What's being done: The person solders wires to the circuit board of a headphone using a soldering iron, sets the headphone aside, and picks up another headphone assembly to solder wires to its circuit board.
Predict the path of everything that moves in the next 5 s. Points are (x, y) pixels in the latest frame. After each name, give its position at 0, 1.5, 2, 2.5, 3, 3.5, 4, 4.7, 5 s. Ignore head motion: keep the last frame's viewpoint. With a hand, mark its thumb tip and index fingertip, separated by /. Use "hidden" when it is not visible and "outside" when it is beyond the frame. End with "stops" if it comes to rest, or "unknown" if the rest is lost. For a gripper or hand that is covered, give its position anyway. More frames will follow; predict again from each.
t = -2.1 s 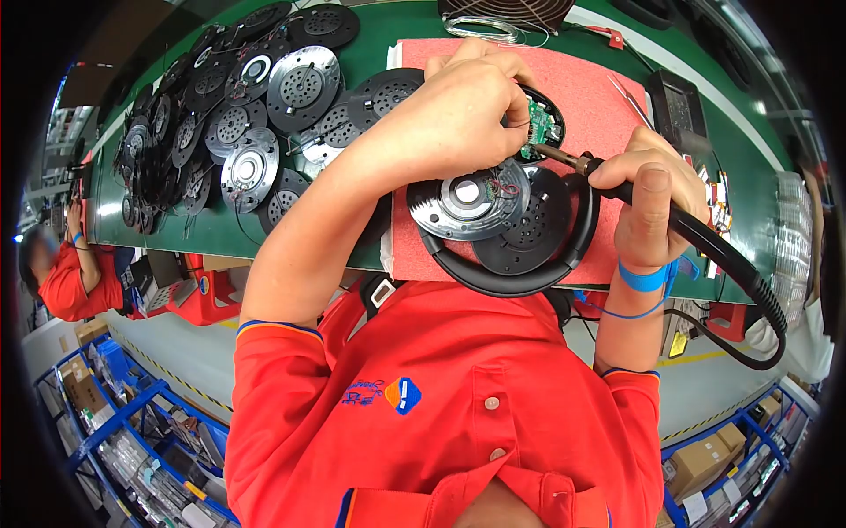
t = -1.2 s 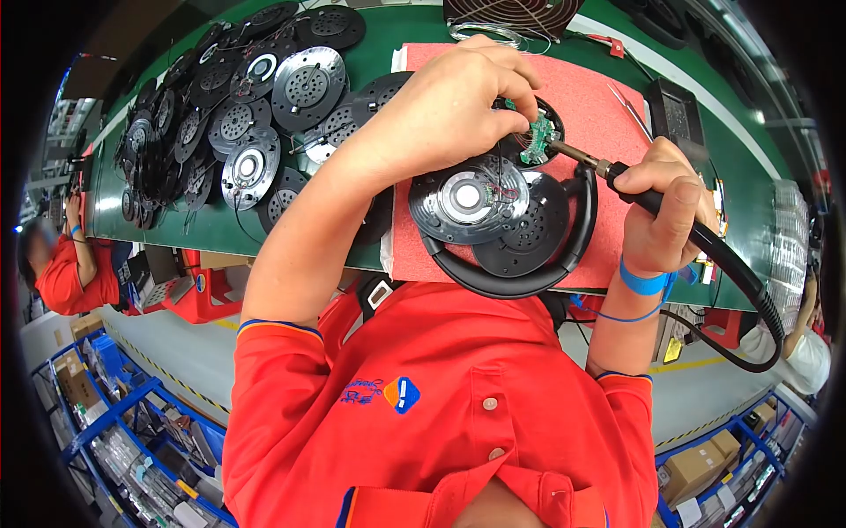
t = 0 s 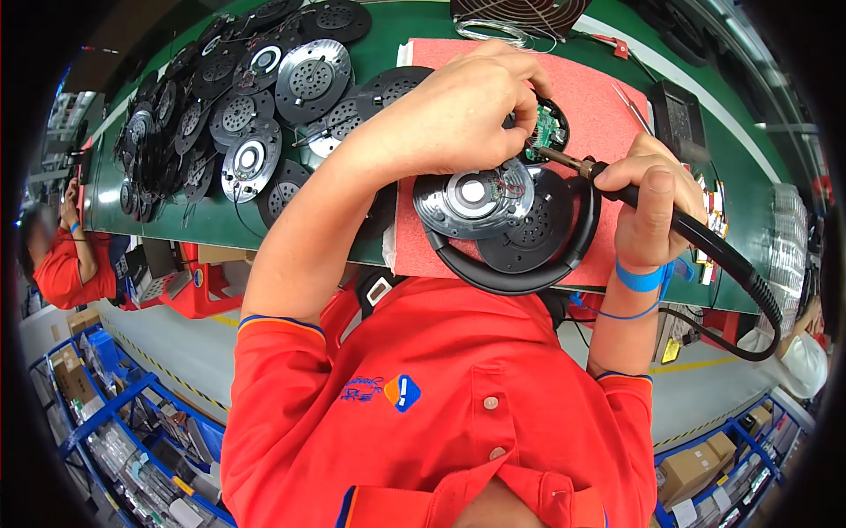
soldering iron: (632, 193) (710, 74) hidden (802, 239) (729, 276) (739, 213) (781, 215) (651, 134) (630, 96)
black headphone assembly: (513, 201) (528, 194) (753, 84) (710, 43) stops
black headphone assembly: hidden (690, 31) hidden (772, 149) (556, 129) (509, 156) (524, 187) (517, 181) (517, 181)
small battery with wires: hidden hidden hidden hidden hidden hidden (748, 204) (536, 186) (524, 168)
left hand: (516, 130)/(513, 126) (453, 289)/(467, 260) (671, 91)/(676, 68) (728, 138)/(719, 111) (519, 145)/(537, 171) (468, 152)/(447, 134) (550, 146)/(551, 104) (557, 157)/(557, 153) (536, 124)/(542, 124)
right hand: (644, 167)/(608, 178) (715, 74)/(710, 57) (801, 162)/(807, 154) (783, 234)/(791, 233) (698, 285)/(715, 281) (732, 198)/(740, 193) (745, 208)/(760, 210) (586, 155)/(624, 134) (571, 126)/(604, 91)

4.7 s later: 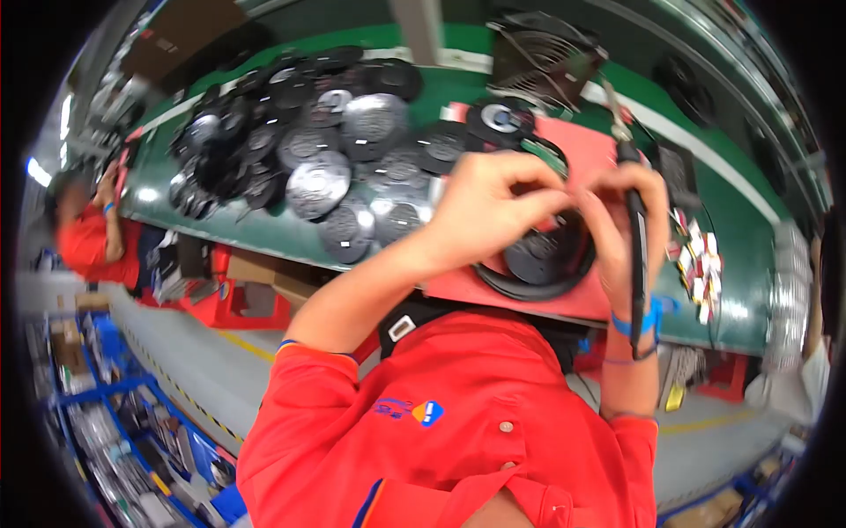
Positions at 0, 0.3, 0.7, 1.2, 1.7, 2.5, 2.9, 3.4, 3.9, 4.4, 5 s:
soldering iron: (631, 178) (614, 151) (606, 153) (666, 147) (623, 208) (611, 206) (611, 205) (625, 206) (617, 206) stops
small battery with wires: (546, 222) (534, 209) (524, 207) hidden hidden hidden hidden hidden hidden hidden hidden
left hand: (561, 199)/(562, 197) (547, 175)/(551, 176) (540, 172)/(537, 177) (524, 171)/(522, 172) (524, 170)/(523, 167) (524, 171)/(522, 168) (524, 171)/(523, 167) (525, 173)/(526, 170) stops
right hand: (583, 198)/(610, 180) (572, 177)/(596, 149) (557, 179)/(581, 151) (651, 168)/(646, 144) (645, 197)/(618, 208) (613, 187)/(599, 203) (616, 189)/(601, 204) (642, 193)/(614, 205) (626, 190)/(604, 208) (618, 189)/(597, 207) (619, 189)/(599, 208)

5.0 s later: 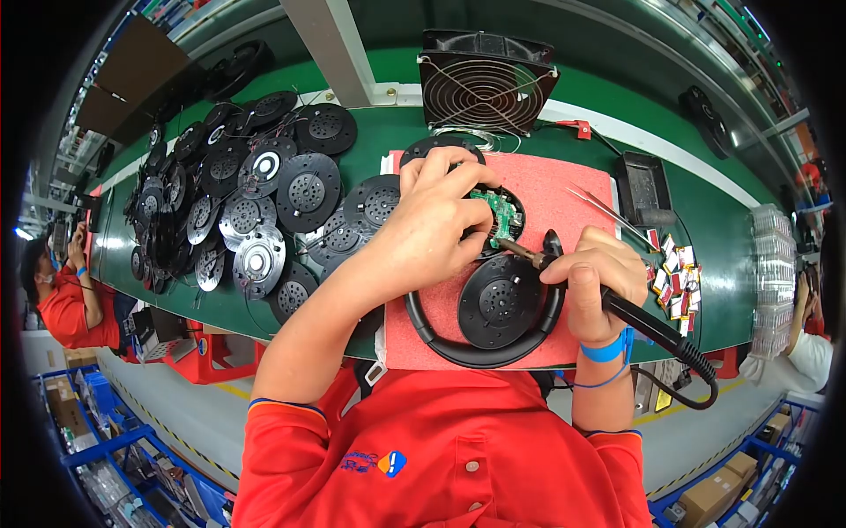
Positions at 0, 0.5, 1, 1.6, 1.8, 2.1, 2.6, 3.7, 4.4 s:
soldering iron: (572, 276) (577, 276) (574, 277) (687, 267) (686, 257) (581, 341) (570, 359) (665, 124) (616, 324)
black headphone assembly: (485, 280) (482, 281) (479, 275) (477, 271) (483, 268) (527, 247) (492, 256) (629, 84) (629, 84)
left hand: (476, 235)/(474, 231) (476, 235)/(474, 230) (476, 233)/(475, 227) (476, 232)/(474, 228) (478, 231)/(476, 229) (465, 233)/(470, 227) (347, 298)/(340, 286) (231, 145)/(223, 137) (228, 87)/(231, 80)
right hand: (575, 264)/(555, 273) (576, 264)/(556, 272) (575, 258)/(556, 270) (699, 263)/(680, 251) (691, 253)/(682, 237) (539, 360)/(562, 350) (548, 379)/(549, 375) (645, 147)/(651, 128) (599, 320)/(609, 316)

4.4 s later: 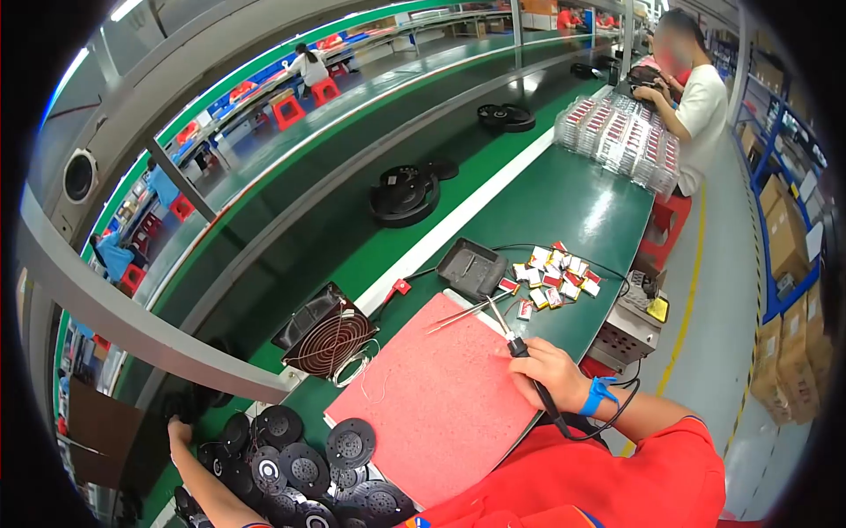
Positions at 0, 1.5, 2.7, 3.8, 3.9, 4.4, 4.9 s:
soldering iron: (527, 364) (583, 284) (437, 419) (431, 382) (439, 384) (442, 355) (456, 411)
black headphone assembly: (182, 399) (457, 433) (454, 443) (454, 443) (454, 443) (452, 428) (454, 425)
small battery with wires: hidden (561, 281) (417, 463) (425, 425) (420, 431) (407, 436) (394, 424)
left hand: (187, 424)/(185, 417) (430, 495)/(435, 482) (393, 446)/(402, 428) (409, 424)/(407, 421) (407, 419)/(407, 416) (400, 413)/(398, 411) (405, 419)/(402, 417)
right hand: (518, 374)/(515, 369) (582, 295)/(577, 286) (423, 444)/(421, 441) (447, 407)/(423, 397) (437, 406)/(427, 402) (443, 380)/(424, 351) (464, 404)/(457, 400)

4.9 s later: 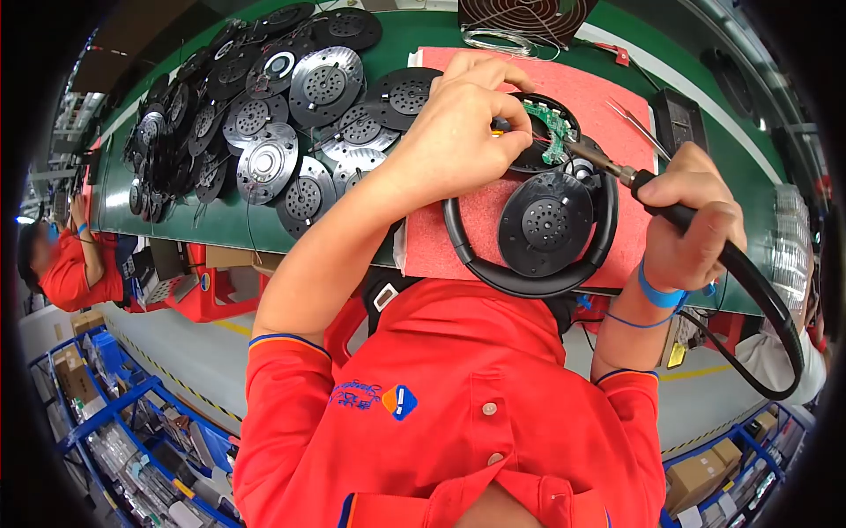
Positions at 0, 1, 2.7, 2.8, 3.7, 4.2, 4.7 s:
soldering iron: (661, 198) (634, 190) (636, 192) (639, 193) stops
left hand: (518, 138)/(517, 133) (521, 141)/(518, 133) (523, 140)/(520, 133) (523, 140)/(520, 133) (529, 147)/(534, 138) stops
right hand: (718, 211)/(653, 190) (650, 163)/(616, 179) (634, 160)/(615, 181) (641, 161)/(618, 180) (668, 169)/(629, 180) (655, 166)/(623, 182) (648, 166)/(622, 182)

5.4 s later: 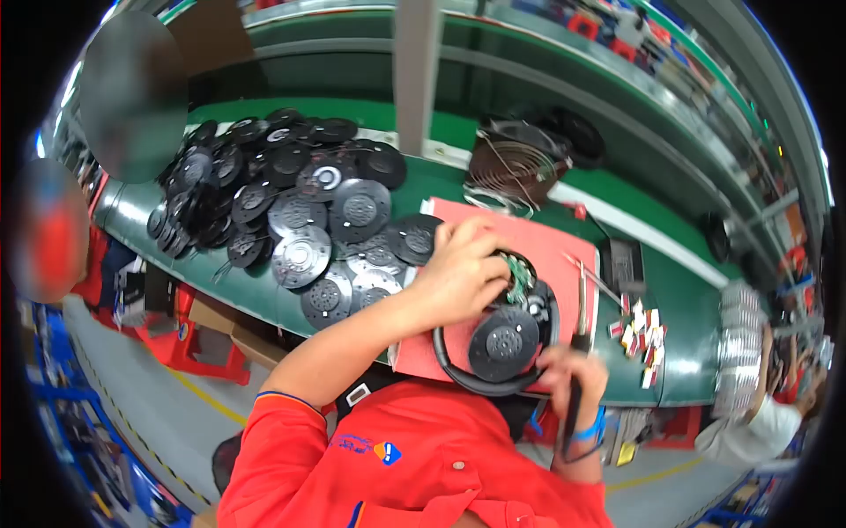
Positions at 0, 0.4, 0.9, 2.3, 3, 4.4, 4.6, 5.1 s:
soldering iron: (578, 367) (582, 388) (738, 246) (630, 248) (628, 248) hidden hidden hidden
black headphone assembly: (497, 326) (506, 339) (717, 196) (738, 243) hidden hidden hidden hidden
left hand: (499, 286)/(500, 280) (491, 257)/(488, 251) (494, 263)/(493, 256) (507, 332)/(507, 324) (507, 335)/(500, 328) (524, 321)/(517, 310) (525, 320)/(518, 310) (534, 309)/(527, 298)
right hand: (536, 383)/(556, 359) (529, 403)/(560, 405) (718, 248)/(732, 237) (609, 248)/(615, 231) (608, 251)/(611, 239) (578, 228)/(580, 212) (550, 215)/(549, 193) (499, 226)/(489, 203)

